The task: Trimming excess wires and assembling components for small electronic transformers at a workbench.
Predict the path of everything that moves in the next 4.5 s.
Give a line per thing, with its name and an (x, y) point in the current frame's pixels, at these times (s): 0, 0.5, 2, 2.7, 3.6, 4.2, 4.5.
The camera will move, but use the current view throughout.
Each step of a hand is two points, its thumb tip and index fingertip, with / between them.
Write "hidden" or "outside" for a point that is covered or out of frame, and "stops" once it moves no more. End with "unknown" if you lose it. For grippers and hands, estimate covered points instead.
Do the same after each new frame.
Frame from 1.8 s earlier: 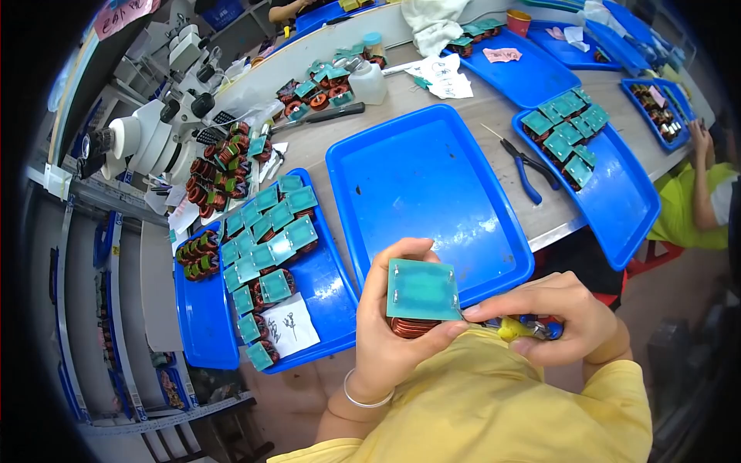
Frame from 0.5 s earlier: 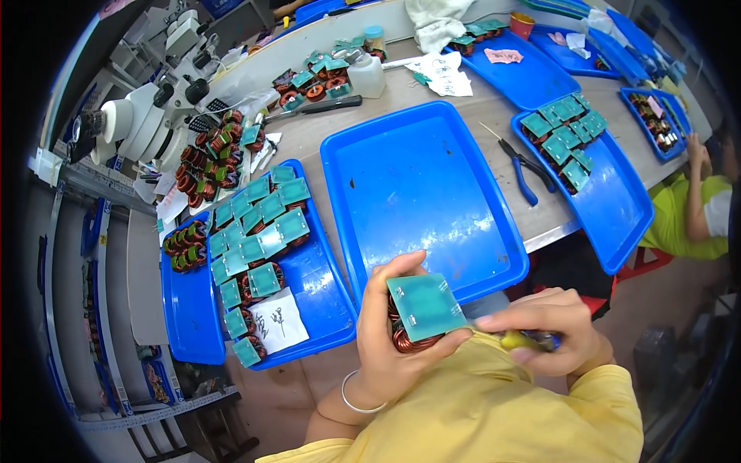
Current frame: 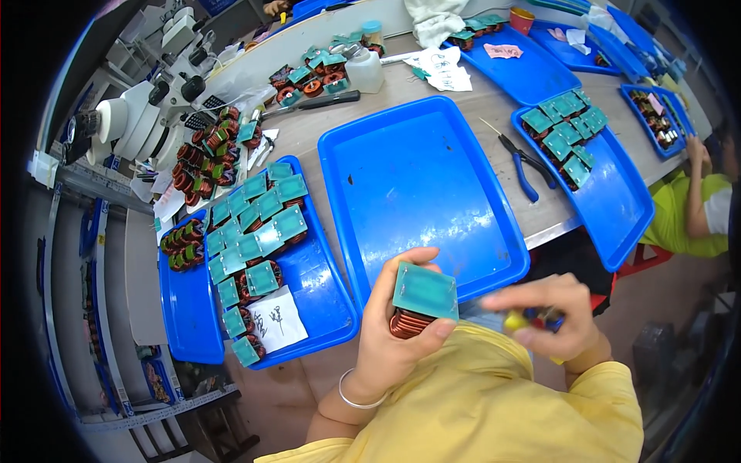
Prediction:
copper coil transformer with green board: (424, 299) (422, 303) (172, 275) (168, 265) stops
copper coil transformer with green board: (248, 351) (248, 351) (248, 351) (245, 349) (436, 294) (461, 327) (461, 323)
yellow utility knife: (516, 322) (511, 336) (568, 272) (543, 219) (513, 257) (499, 246) (499, 246)
blue-handled wire cutters: (546, 319) (541, 332) (578, 236) (536, 196) (529, 248) (521, 276) (534, 276)
left hand: (461, 325)/(426, 254) (459, 330)/(421, 259) (174, 277)/(167, 262) (273, 349)/(233, 332) (455, 319)/(355, 223) (436, 292)/(424, 221) (432, 287)/(440, 242)
right hand: (516, 340)/(491, 294) (511, 353)/(480, 319) (559, 240)/(551, 209) (526, 204)/(515, 169) (495, 271)/(481, 230) (500, 364)/(455, 279) (492, 378)/(468, 282)

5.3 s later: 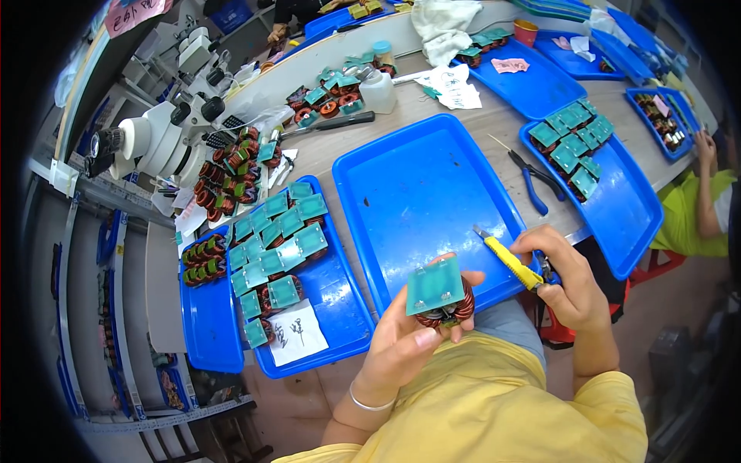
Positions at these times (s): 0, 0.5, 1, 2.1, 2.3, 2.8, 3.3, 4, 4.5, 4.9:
copper coil transformer with green board: (440, 292) (441, 313) (436, 311) (451, 320) (455, 311) (462, 323) (465, 321) (464, 352) (471, 350) (475, 352)
blue-handled wire cutters: (545, 269) (537, 277) (521, 322) (519, 332) (523, 330) (516, 347) (515, 342) (526, 316) (520, 321) (518, 326)
left hand: (428, 325)/(447, 256) (439, 362)/(459, 272) (477, 359)/(461, 275) (494, 359)/(458, 279) (491, 353)/(461, 275) (494, 366)/(474, 289) (492, 363)/(473, 290) (495, 386)/(489, 309) (500, 384)/(496, 308) (500, 382)/(499, 310)
right hand: (539, 294)/(520, 247) (525, 295)/(511, 248) (505, 350)/(514, 291) (508, 359)/(536, 311) (508, 357)/(534, 307) (504, 370)/(533, 317) (507, 370)/(532, 324) (514, 336)/(544, 293) (506, 346)/(537, 297) (506, 347)/(533, 301)

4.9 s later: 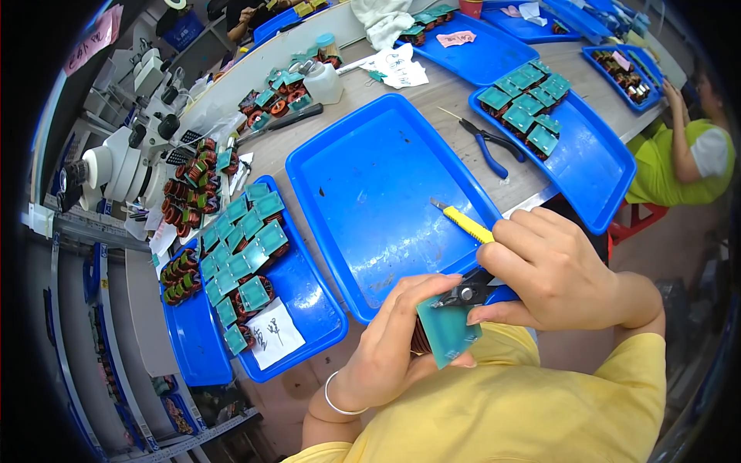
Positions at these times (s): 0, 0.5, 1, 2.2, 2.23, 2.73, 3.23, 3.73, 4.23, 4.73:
copper coil transformer with green board: (446, 326) (438, 316) (183, 305) (581, 98) (581, 107) (563, 119) stops
copper coil transformer with green board: (237, 339) (237, 339) (237, 339) (237, 339) (237, 339) (243, 338) (338, 296) (409, 281) (426, 288) (432, 293)
blue-handled wire cutters: (480, 292) (469, 280) (509, 294) (596, 98) (596, 102) (589, 104) (492, 179) (479, 228) (491, 218) (489, 235)
left hand: (474, 355)/(453, 276) (465, 344)/(443, 267) (179, 305)/(165, 294) (228, 331)/(210, 321) (220, 336)/(203, 329) (254, 339)/(231, 342) (351, 313)/(303, 278) (423, 305)/(375, 254) (420, 303)/(413, 245) (403, 304)/(445, 258)
right hand: (471, 316)/(492, 263) (465, 313)/(493, 261) (503, 318)/(509, 286) (566, 108)/(573, 91) (578, 110)/(587, 93) (583, 99)/(581, 106) (503, 191)/(475, 175) (427, 299)/(439, 241) (444, 287)/(457, 229) (450, 322)/(455, 247)

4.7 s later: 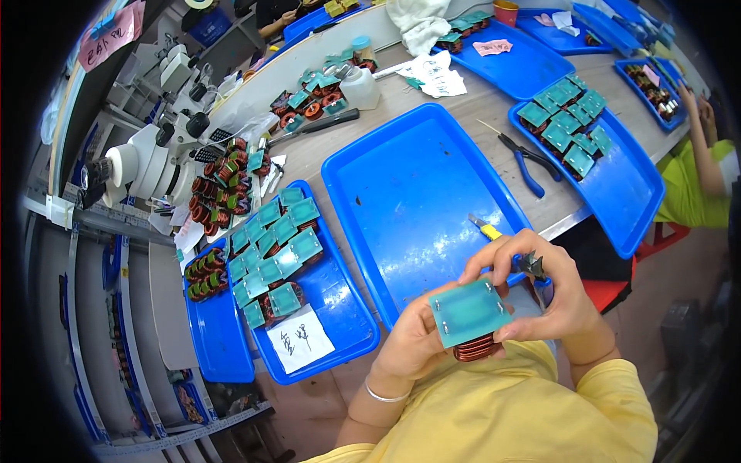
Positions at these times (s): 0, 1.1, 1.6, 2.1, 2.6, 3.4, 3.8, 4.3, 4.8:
copper coil transformer with green board: (470, 316) (475, 301) (466, 308) (452, 327) (469, 343) (483, 348) (486, 340) (488, 330) (496, 342)
blue-handled wire cutters: (533, 267) (555, 263) (551, 300) (536, 296) (527, 309) (531, 311) (529, 301) (526, 304) (524, 313)
left hand: (446, 329)/(486, 283) (432, 329)/(466, 277) (452, 349)/(462, 264) (443, 379)/(465, 287) (503, 376)/(464, 302) (502, 359)/(474, 305) (502, 353)/(474, 299) (503, 347)/(480, 288) (504, 352)/(491, 298)
right hand: (490, 349)/(499, 277) (497, 312)/(517, 248) (481, 343)/(522, 283) (514, 335)/(530, 272) (517, 335)/(546, 284) (523, 334)/(549, 285) (515, 326)/(546, 282) (511, 331)/(538, 278) (509, 334)/(539, 291)

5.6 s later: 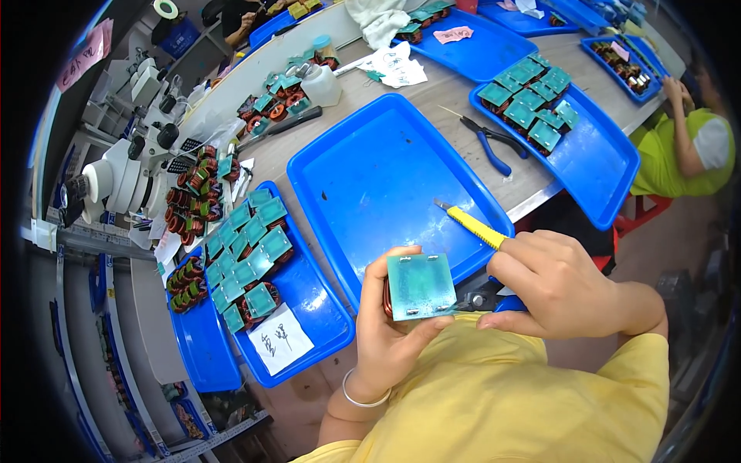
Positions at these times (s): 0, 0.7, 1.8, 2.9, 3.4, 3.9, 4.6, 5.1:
copper coil transformer with green board: (420, 287) (419, 286) (602, 114) (570, 100) stops
copper coil transformer with green board: (261, 300) (261, 300) (263, 303) (426, 274) (423, 283) (436, 300) (404, 268) (351, 274)
yellow utility knife: (477, 228) (477, 228) (477, 228) (477, 228) (477, 228) (477, 228) (477, 228) (459, 212)
blue-handled wire cutters: (491, 300) (492, 297) (623, 113) (510, 231) (529, 237) (520, 241) (500, 207) (458, 204)
left hand: (456, 319)/(408, 251) (454, 323)/(411, 250) (279, 312)/(251, 296) (435, 308)/(389, 228) (420, 306)/(409, 253) (408, 302)/(424, 267) (415, 289)/(392, 233) (412, 292)/(369, 256)
right hand: (481, 327)/(506, 276) (479, 331)/(503, 272) (597, 116)/(612, 115) (469, 299)/(484, 241) (466, 314)/(491, 244) (471, 330)/(488, 249) (459, 230)/(481, 208) (458, 221)/(446, 196)

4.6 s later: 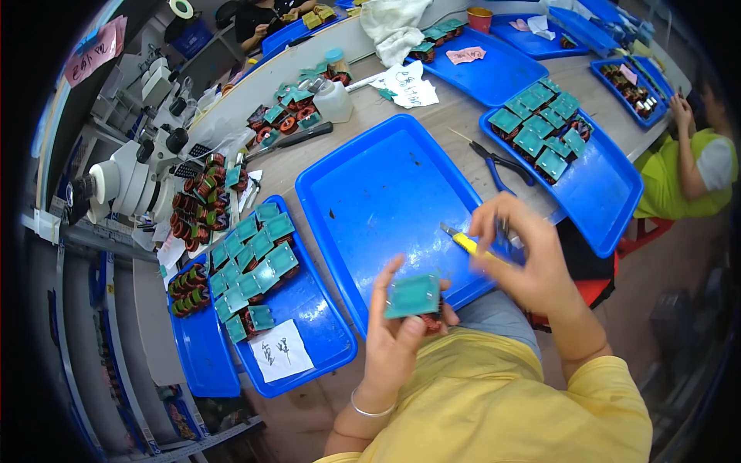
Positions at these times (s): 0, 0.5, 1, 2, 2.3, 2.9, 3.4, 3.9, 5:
copper coil transformer with green board: (415, 301) (354, 309) (381, 324) (382, 317) (387, 312) (395, 313) (392, 314) (389, 309) (410, 315)
yellow utility knife: (475, 248) (463, 241) (492, 333) (500, 334) (494, 326) (493, 329) (500, 331) (500, 326) (525, 269)
blue-handled wire cutters: (507, 241) (465, 232) (513, 323) (517, 321) (511, 320) (511, 327) (517, 319) (520, 318) (531, 209)
left hand: (422, 317)/(400, 259) (419, 320)/(378, 282) (460, 339)/(409, 299) (465, 335)/(413, 294) (463, 332)/(414, 294) (462, 338)/(423, 295) (468, 338)/(417, 293) (465, 325)/(413, 287) (453, 337)/(436, 290)
right hand: (466, 261)/(489, 241) (464, 249)/(454, 224) (491, 352)/(453, 326) (493, 340)/(461, 316) (492, 328)/(460, 303) (489, 340)/(455, 319) (494, 337)/(461, 314) (499, 336)/(464, 310) (494, 245)/(476, 216)

